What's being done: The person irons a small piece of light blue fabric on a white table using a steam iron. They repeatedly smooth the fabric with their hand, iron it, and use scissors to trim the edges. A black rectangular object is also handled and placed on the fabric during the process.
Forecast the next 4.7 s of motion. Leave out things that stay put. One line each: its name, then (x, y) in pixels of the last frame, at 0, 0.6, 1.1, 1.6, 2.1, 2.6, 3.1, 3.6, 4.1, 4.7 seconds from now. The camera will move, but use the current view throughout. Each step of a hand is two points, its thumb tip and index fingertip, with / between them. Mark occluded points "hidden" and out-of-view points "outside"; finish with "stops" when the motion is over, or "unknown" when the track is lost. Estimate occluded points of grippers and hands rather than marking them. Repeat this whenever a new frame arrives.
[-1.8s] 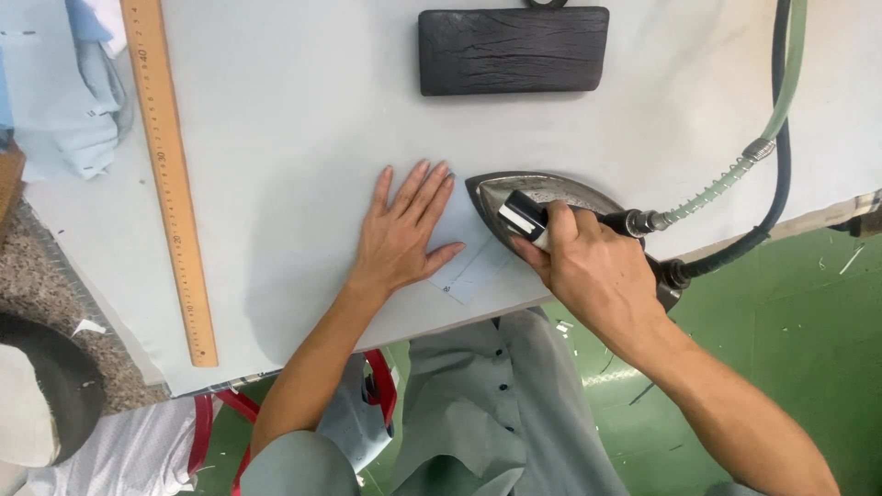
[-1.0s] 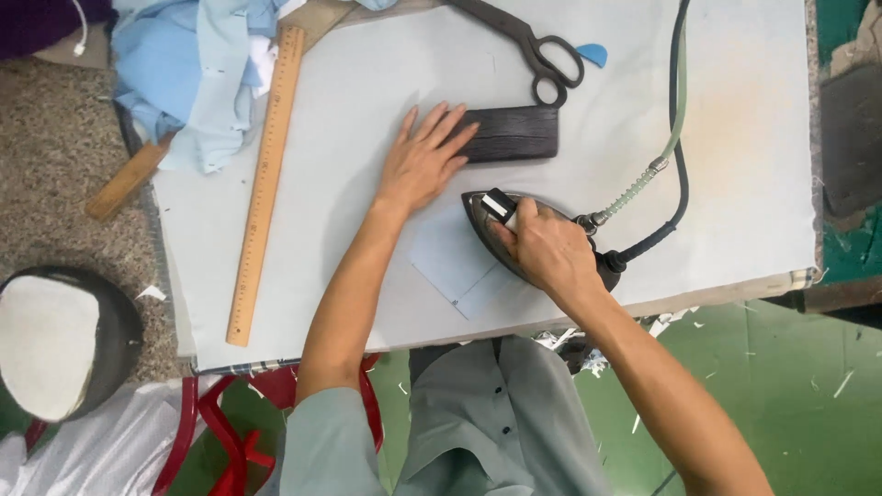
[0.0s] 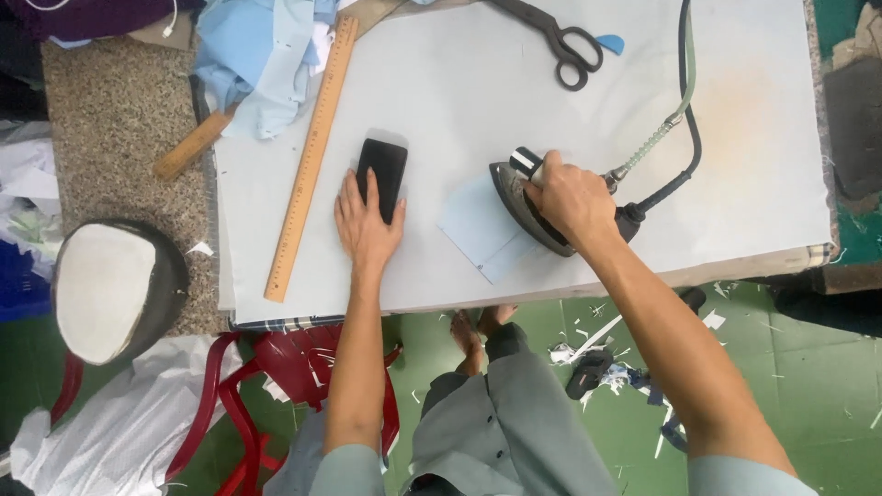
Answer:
steam iron: (554, 207) (550, 207) (550, 209) (552, 203) (551, 208) (655, 199) (719, 125) stops
black rectangular block: (376, 186) (399, 250) (401, 266) (385, 237) (422, 162) (529, 192) (540, 190) (531, 191) (524, 197) (389, 178)
large black scissors: (549, 28) (549, 28) (549, 28) (549, 28) (549, 28) (549, 28) (549, 28) (543, 36) (637, 210) (638, 283)
left hand: (402, 202)/(371, 171) (422, 260)/(398, 230) (423, 276)/(396, 247) (406, 249)/(390, 219) (435, 187)/(445, 138) (519, 218)/(562, 191) (523, 217)/(564, 183) (492, 295)/(490, 263) (516, 222)/(561, 198) (413, 178)/(386, 154)
right hand: (531, 192)/(555, 182) (530, 196)/(554, 185) (528, 199)/(554, 186) (531, 187)/(548, 167) (535, 194)/(552, 182) (656, 176)/(681, 170) (699, 137)/(697, 99) (558, 95)/(559, 42) (666, 258)/(646, 255) (683, 319)/(656, 318)

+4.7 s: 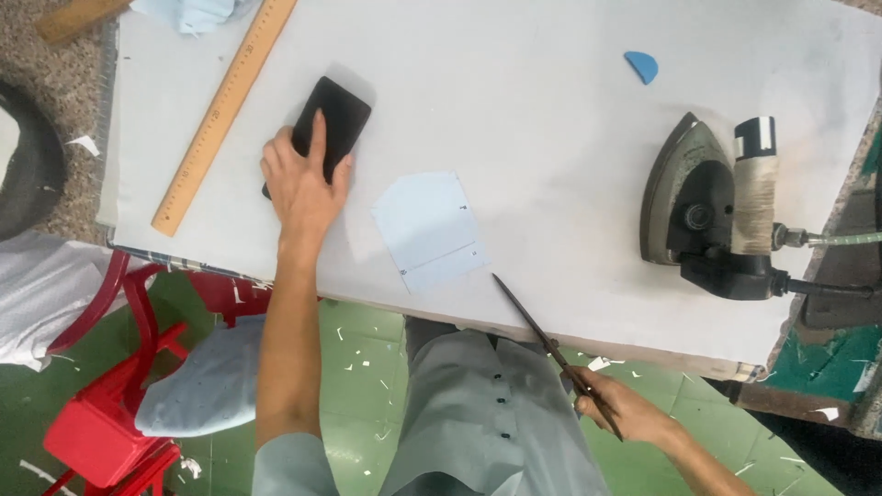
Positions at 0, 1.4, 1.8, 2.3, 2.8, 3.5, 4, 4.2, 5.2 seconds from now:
steam iron: (717, 211) (717, 211) (717, 211) (717, 211) (717, 211) (717, 211) (708, 210) (700, 219) (628, 225)
large black scissors: (554, 349) (528, 336) (520, 325) (529, 328) (582, 321) (559, 76) (548, 58) stops
small light blue fabric piece: (429, 230) (429, 230) (429, 230) (429, 230) (444, 192) (441, 159) (452, 197) (451, 234) (446, 241)
left hand: (345, 152)/(317, 111) (343, 151)/(316, 115) (344, 149)/(317, 114) (351, 157)/(327, 120) (441, 139)/(437, 140) (444, 251)/(452, 225) (445, 291)/(452, 260) (419, 318)/(431, 287) (445, 326)/(456, 266)
right hand: (580, 402)/(560, 382) (555, 385)/(532, 381) (537, 370)/(521, 366) (548, 383)/(553, 379) (578, 379)/(570, 346) (544, 141)/(563, 101) (724, 189)/(781, 161) (707, 186)/(751, 188) (621, 198)/(672, 190)

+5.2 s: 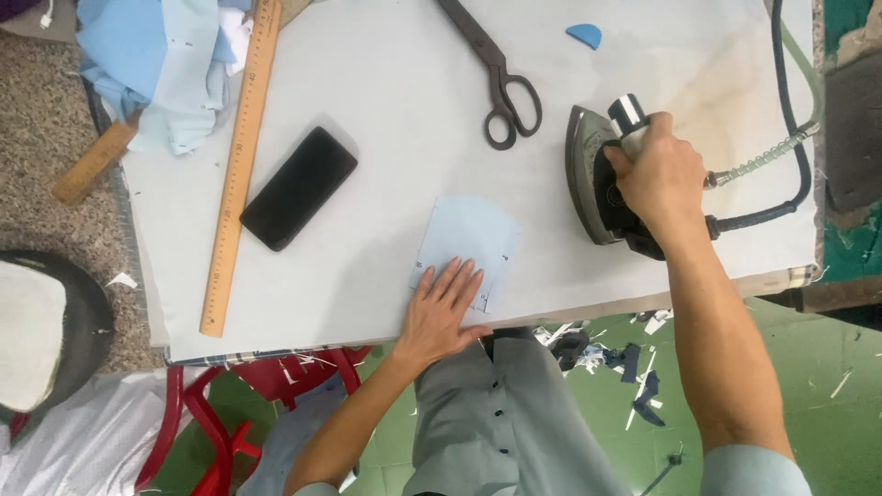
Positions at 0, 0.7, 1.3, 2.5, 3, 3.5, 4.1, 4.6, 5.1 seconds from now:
steam iron: (627, 179) (648, 192) (659, 192) (642, 199) (615, 281) (606, 276) (598, 272) (595, 269) (592, 264)
left hand: (494, 332)/(483, 273) (489, 230)/(492, 203) (480, 220)/(482, 215) (510, 282)/(509, 240) (516, 288)/(514, 237) (516, 287)/(516, 236) (511, 276)/(516, 235) (501, 273)/(504, 228) (494, 267)/(493, 221)
right hand: (611, 157)/(654, 133) (645, 175)/(672, 156) (517, 245)/(515, 235) (638, 174)/(662, 159) (587, 289)/(607, 253) (580, 284)/(603, 251) (570, 279)/(590, 246) (565, 276)/(585, 245) (562, 273)/(584, 241)

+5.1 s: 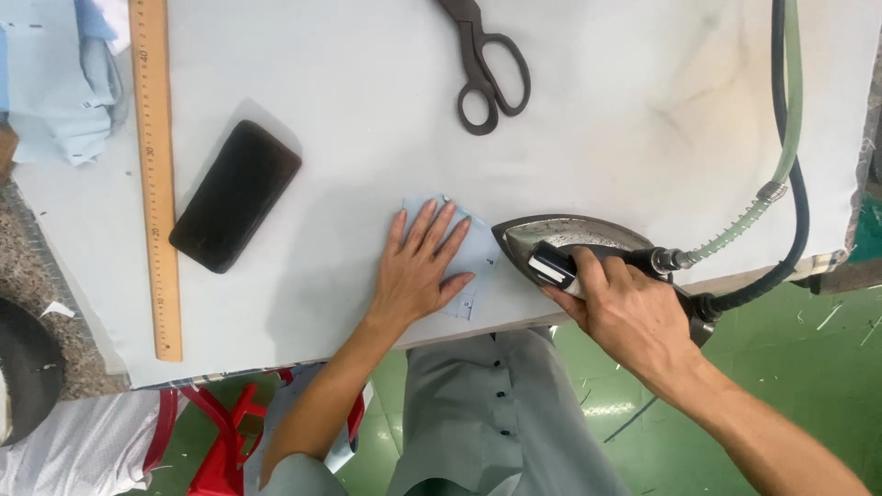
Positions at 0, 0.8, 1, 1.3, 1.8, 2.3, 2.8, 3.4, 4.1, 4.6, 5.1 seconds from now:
steam iron: (590, 269) (590, 267) (591, 267) (580, 260) (579, 259) (573, 254) (552, 233) (539, 229) (537, 243) (536, 260) (539, 254)
black rectangular block: (236, 196) (236, 196) (236, 196) (236, 196) (236, 196) (236, 196) (236, 196) (236, 196) (258, 236) (329, 288) (334, 291)
left hand: (476, 273)/(473, 222) (477, 274)/(473, 219) (476, 272)/(471, 218) (476, 274)/(471, 219) (478, 273)/(471, 216) (467, 269)/(457, 210) (460, 257)/(454, 207) (499, 108)/(485, 39) (302, 239)/(248, 198) (354, 293)/(306, 271) (357, 299)/(317, 280)
right hand: (555, 289)/(581, 251) (550, 296)/(574, 245) (554, 294)/(578, 246) (541, 284)/(565, 240) (539, 286)/(561, 233) (533, 278)/(557, 233) (510, 259)/(536, 214) (491, 245)/(524, 217) (488, 258)/(513, 209) (498, 275)/(534, 255) (508, 265)/(537, 246)

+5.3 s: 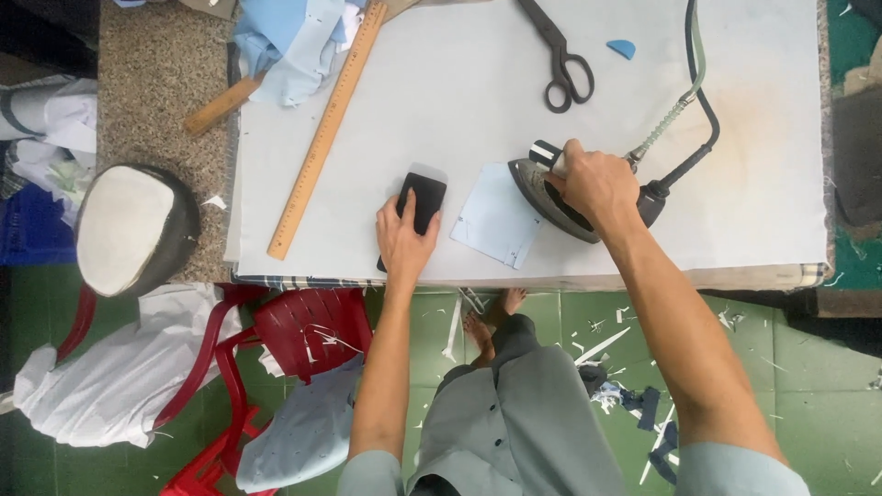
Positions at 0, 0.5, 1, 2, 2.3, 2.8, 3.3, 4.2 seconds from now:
steam iron: (576, 193) (576, 194) (578, 189) (616, 221) (662, 187) (657, 185) (651, 183) (649, 183)
black rectangular block: (412, 222) (412, 224) (409, 222) (495, 161) (510, 169) (509, 171) (510, 170) (448, 98)
left hand: (437, 214)/(413, 192) (438, 215)/(415, 192) (437, 216)/(415, 191) (505, 186)/(539, 158) (508, 195)/(548, 156) (508, 194)/(547, 157) (508, 197)/(546, 156) (475, 226)/(444, 215)
right hand: (555, 186)/(577, 169) (555, 185)/(577, 171) (552, 174)/(570, 162) (601, 216)/(614, 203) (659, 155)/(688, 137) (651, 190)/(687, 145) (645, 165)/(670, 157) (638, 167)/(664, 154)

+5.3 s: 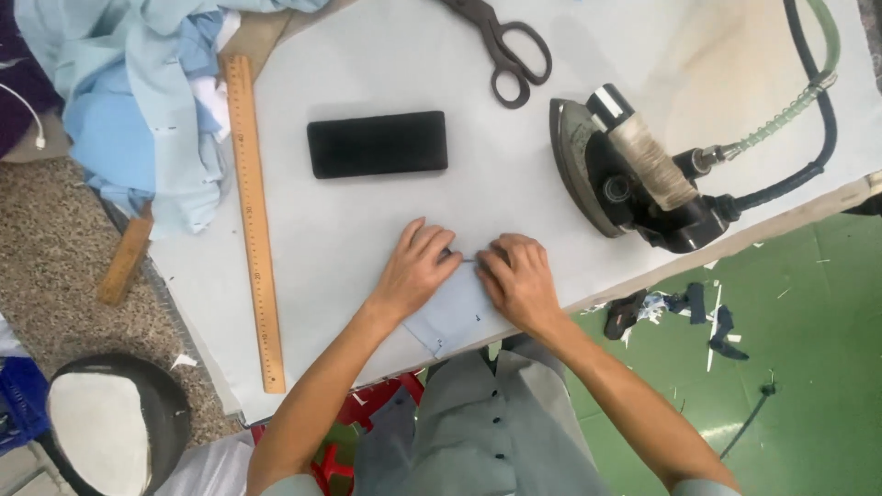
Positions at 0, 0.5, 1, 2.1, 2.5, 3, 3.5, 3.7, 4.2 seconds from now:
steam iron: (634, 172) (634, 172) (634, 172) (581, 284) (571, 283) (569, 281) (560, 274) (557, 273) (540, 259)
left hand: (456, 256)/(456, 257) (486, 313)/(473, 273) (481, 313)/(468, 270) (486, 310)/(473, 261) (484, 308)/(474, 262) (478, 305)/(465, 258) (474, 304)/(461, 257) (473, 303)/(458, 256) (470, 300)/(451, 254)
right hand: (483, 270)/(481, 254) (483, 281)/(475, 270) (666, 235)/(677, 181) (548, 312)/(561, 268) (535, 309)/(548, 267) (533, 303)/(544, 265) (526, 299)/(533, 260) (522, 298)/(531, 261) (499, 284)/(510, 247)

